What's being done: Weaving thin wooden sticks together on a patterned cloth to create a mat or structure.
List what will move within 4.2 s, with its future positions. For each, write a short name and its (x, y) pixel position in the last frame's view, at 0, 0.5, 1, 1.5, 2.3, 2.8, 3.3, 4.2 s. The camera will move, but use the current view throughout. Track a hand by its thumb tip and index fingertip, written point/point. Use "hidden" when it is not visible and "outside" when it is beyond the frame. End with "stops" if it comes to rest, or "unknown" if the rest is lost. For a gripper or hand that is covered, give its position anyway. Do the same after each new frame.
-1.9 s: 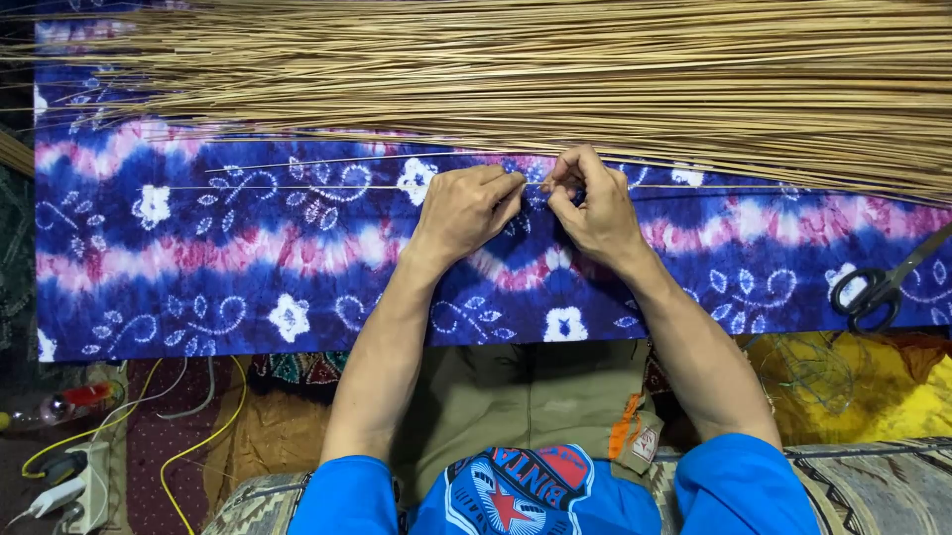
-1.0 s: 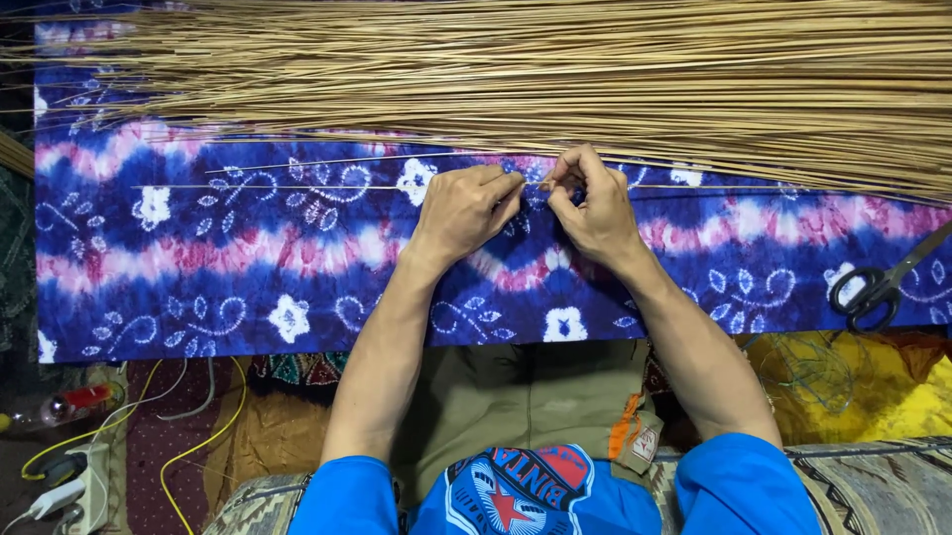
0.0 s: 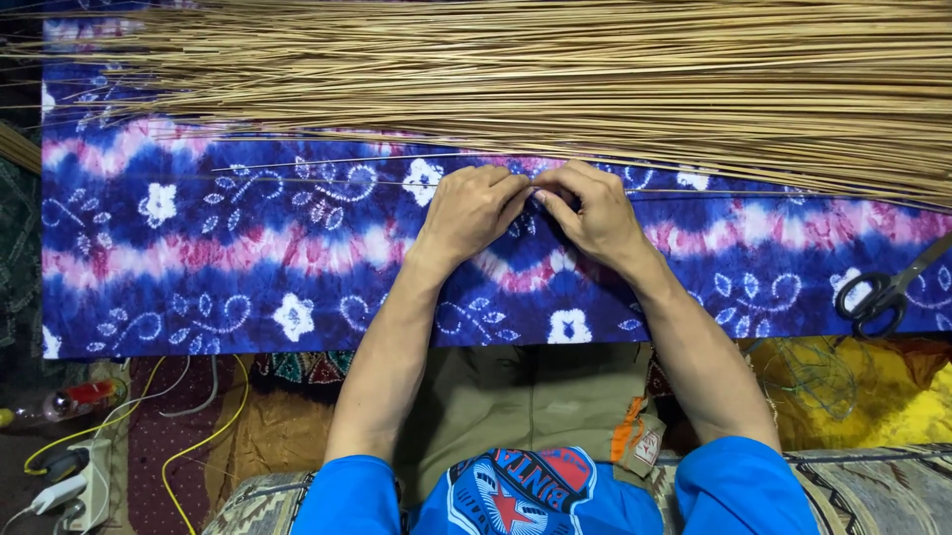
long thin wooden stick: (535, 187) (540, 191) (543, 193) (547, 186) (536, 187) (540, 188) (550, 197) (553, 202)
left hand: (527, 192)/(524, 186) (523, 200)/(530, 189) (521, 192)/(529, 187) (527, 183)/(532, 182) (504, 156)/(511, 161) (522, 171)/(528, 174) (536, 198)/(538, 194) (537, 204)/(541, 201)
right hand: (539, 191)/(534, 181) (539, 194)/(538, 191) (540, 191)/(541, 193) (542, 188)/(545, 184) (541, 189)/(543, 186) (550, 188)/(551, 182) (556, 197)/(552, 193) (558, 201)/(558, 199)

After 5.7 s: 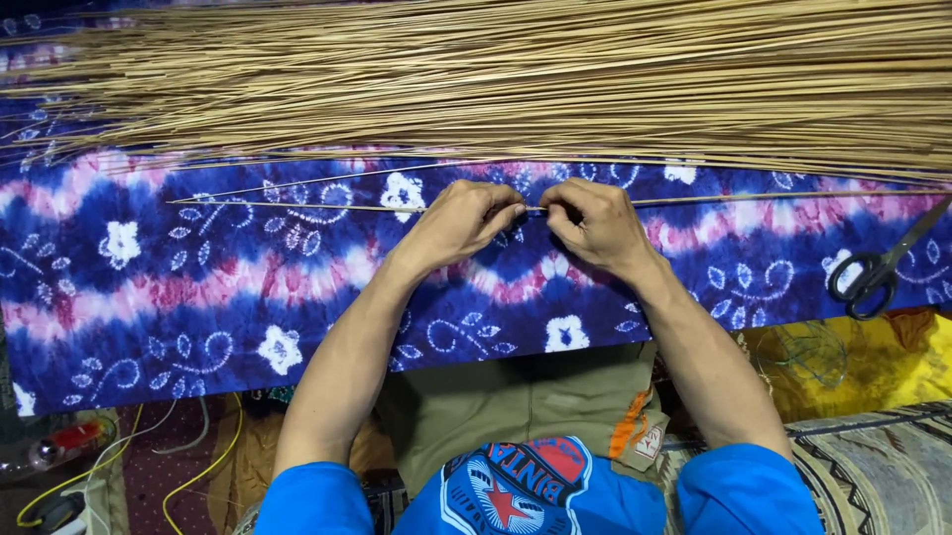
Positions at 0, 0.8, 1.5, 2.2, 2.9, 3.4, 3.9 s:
left hand: (520, 209)/(522, 213) (525, 214)/(516, 198) (507, 203)/(505, 200) (522, 208)/(512, 207) (516, 210)/(512, 211) (525, 212)/(519, 214) (525, 212)/(520, 212)
right hand: (549, 203)/(543, 204) (542, 213)/(539, 203) (552, 202)/(554, 201) (538, 210)/(536, 208) stops

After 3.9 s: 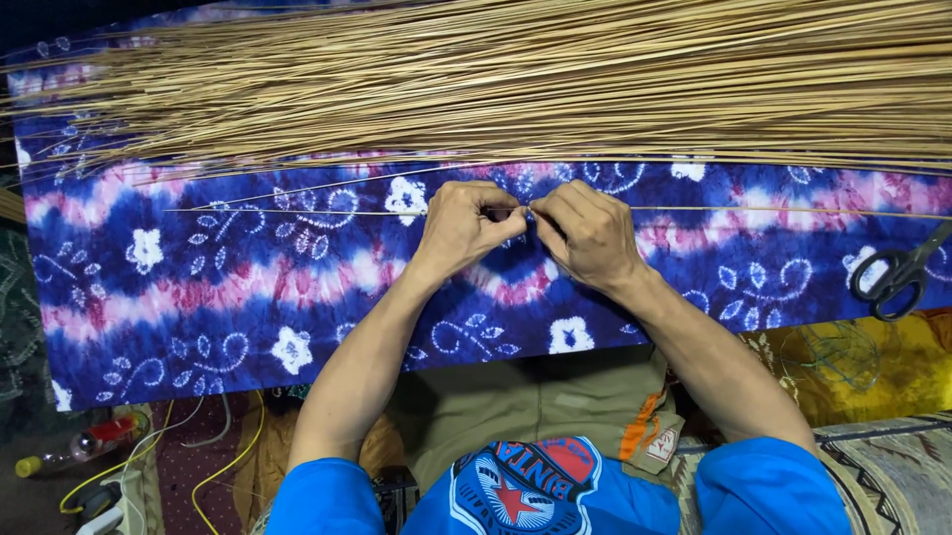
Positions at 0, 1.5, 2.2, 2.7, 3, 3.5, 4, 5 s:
right hand: (532, 210)/(537, 214) (530, 214)/(535, 216) (532, 215)/(533, 217) (531, 215)/(534, 215) (533, 213)/(535, 214) (537, 211)/(543, 214) (543, 212)/(551, 218) (552, 210)/(555, 215)

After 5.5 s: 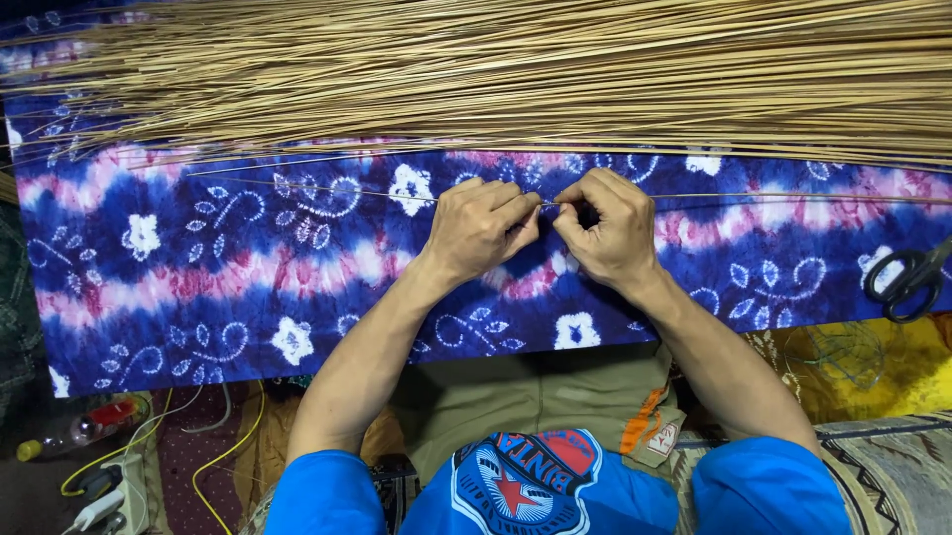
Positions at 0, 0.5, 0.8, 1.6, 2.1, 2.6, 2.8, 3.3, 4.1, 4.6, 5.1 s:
long thin wooden stick: (547, 204) (545, 203) (546, 203) (540, 202) (544, 199) (542, 198) (542, 198) (539, 194) (542, 202) (551, 242) (557, 315)
left hand: (536, 206)/(531, 209) (536, 206)/(529, 207) (535, 205)/(523, 210) (534, 206)/(514, 215) (533, 202)/(516, 207) (531, 205)/(516, 211) (528, 202)/(516, 207) (527, 196)/(519, 197) (468, 204)/(469, 203) (373, 276)/(371, 274) (484, 334)/(485, 330)
right hand: (562, 200)/(563, 206) (553, 199)/(559, 205) (555, 197)/(558, 205) (554, 199)/(555, 203) (559, 199)/(557, 200) (543, 199)/(554, 201) (553, 198)/(553, 200) (552, 194)/(550, 194) (553, 199)/(560, 199) (658, 232)/(664, 231) (562, 316)/(569, 309)

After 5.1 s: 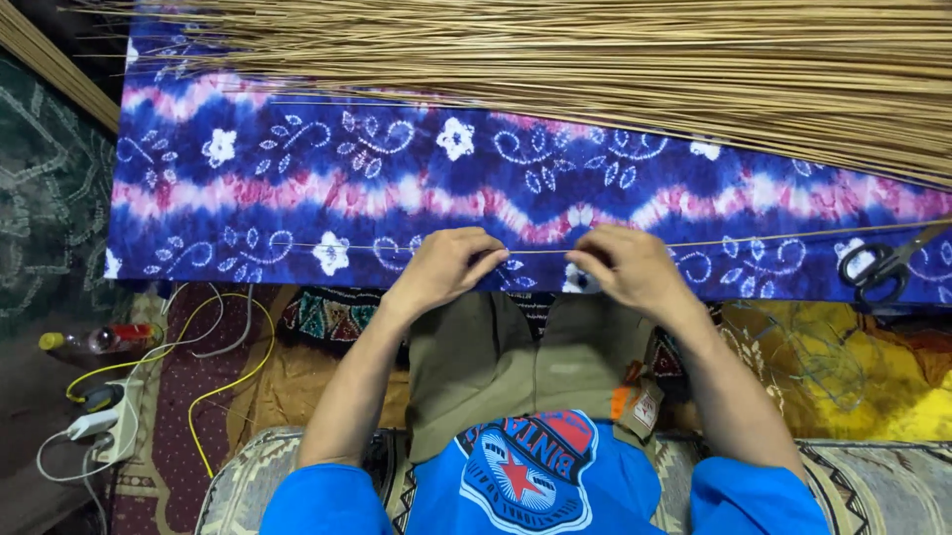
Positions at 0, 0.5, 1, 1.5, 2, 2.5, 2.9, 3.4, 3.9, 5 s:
long thin wooden stick: (568, 253) (555, 261) (544, 272) (532, 259) (536, 234) (576, 220) (579, 217) (574, 217) (567, 216) (563, 216)
left hand: (504, 255)/(504, 256) (487, 263)/(493, 263) (525, 273)/(522, 272) (512, 264)/(510, 264) (525, 241)/(517, 243) (553, 224)/(553, 227) (564, 219)/(556, 222) (552, 218)/(559, 215) (552, 221)/(549, 218) (515, 224)/(523, 218)
right hand: (571, 258)/(578, 256) (568, 263)/(573, 268) (542, 276)/(542, 277) (528, 261)/(531, 260) (530, 236)/(536, 238) (568, 218)/(573, 220) stops

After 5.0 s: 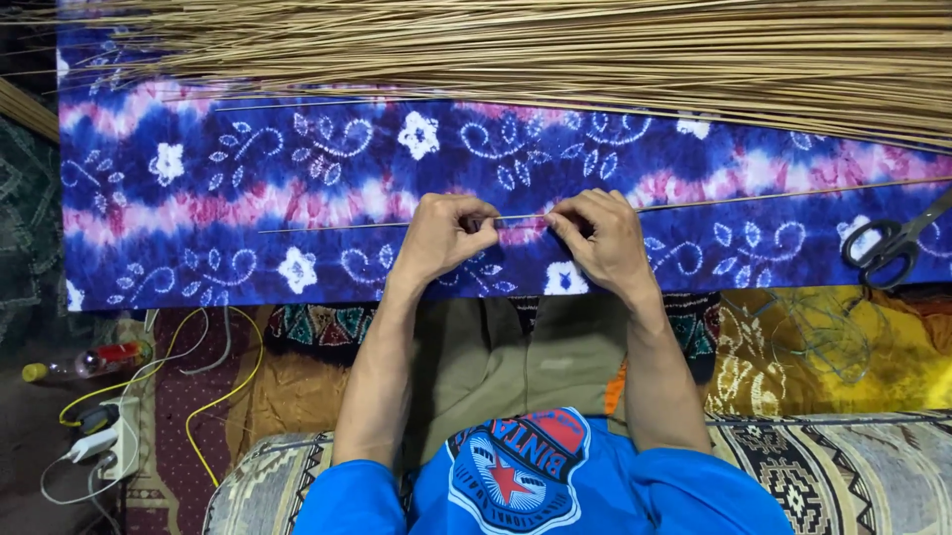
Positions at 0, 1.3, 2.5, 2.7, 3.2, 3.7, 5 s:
left hand: (491, 227)/(499, 219) (524, 224)/(519, 225) (520, 236)/(513, 235) (541, 231)/(535, 233) (519, 234)/(518, 234) (523, 231)/(522, 234) (514, 233)/(512, 235)

